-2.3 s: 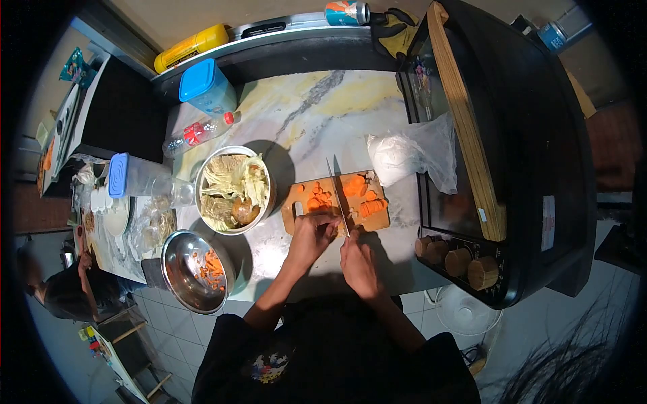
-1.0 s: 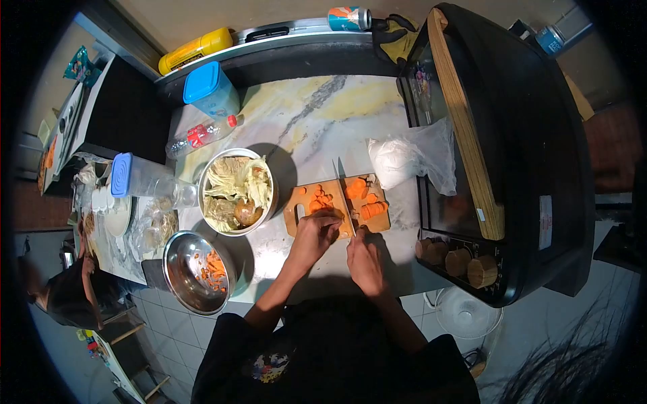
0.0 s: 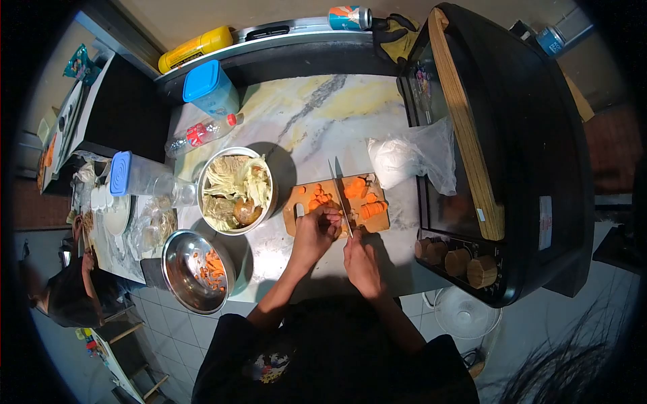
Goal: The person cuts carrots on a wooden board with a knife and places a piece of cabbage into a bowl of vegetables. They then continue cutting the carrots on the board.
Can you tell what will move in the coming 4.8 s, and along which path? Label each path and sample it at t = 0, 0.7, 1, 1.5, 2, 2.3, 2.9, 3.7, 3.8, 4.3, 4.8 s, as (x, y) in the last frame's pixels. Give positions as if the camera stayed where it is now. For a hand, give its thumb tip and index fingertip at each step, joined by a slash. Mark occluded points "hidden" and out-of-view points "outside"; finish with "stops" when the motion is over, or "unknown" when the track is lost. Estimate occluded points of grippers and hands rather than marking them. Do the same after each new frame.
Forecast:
kitchen knife: (345, 204) (342, 203) (343, 204) (347, 210) (348, 209) (348, 207) (359, 205) (352, 208) (352, 209) (345, 212) (344, 211)
small pale vegetable piece: (342, 215) (341, 217) (343, 218) (343, 219) (342, 219) (342, 220) (342, 223) (339, 226) (333, 225) (336, 225) (336, 219)
right hand: (347, 242)/(353, 237) (344, 243)/(355, 237) (345, 241)/(356, 236) (353, 251)/(363, 247) (350, 247)/(360, 235) (351, 246)/(362, 232) (360, 243)/(367, 235) (355, 248)/(362, 237) (356, 248)/(360, 238) (347, 247)/(351, 246) (347, 248)/(351, 246)

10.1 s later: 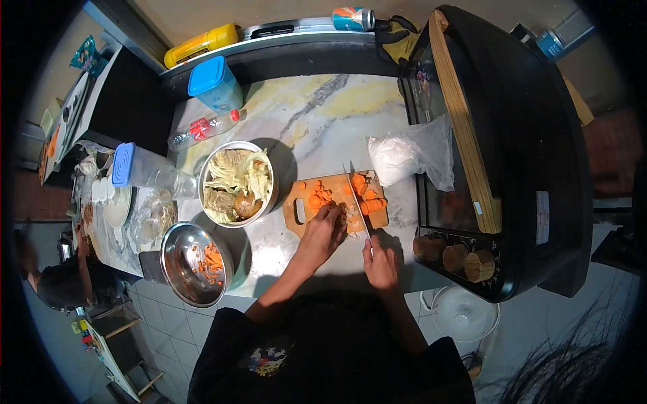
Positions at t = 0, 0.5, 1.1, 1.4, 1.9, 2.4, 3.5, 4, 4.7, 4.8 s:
kitchen knife: (359, 209) (361, 210) (358, 212) (357, 211) (352, 210) (337, 201) (231, 179) (284, 174) (324, 191) (325, 192)
small pale vegetable piece: (347, 215) (349, 216) (347, 218) (347, 216) (346, 216) (330, 206) (220, 187) hidden hidden hidden
left hand: (343, 227)/(341, 207) (349, 227)/(345, 205) (346, 223)/(344, 206) (346, 224)/(342, 208) (344, 219)/(339, 207) (327, 213)/(323, 200) (220, 196)/(214, 186) (240, 186)/(230, 176) (206, 180)/(204, 176) (214, 186)/(211, 180)
right hand: (365, 244)/(371, 238) (366, 241)/(371, 240) (365, 240)/(370, 238) (366, 238)/(370, 238) (359, 236)/(361, 237) (350, 229)/(353, 236) (255, 203)/(262, 202) (304, 204)/(310, 206) (339, 223)/(345, 229) (339, 224)/(345, 232)

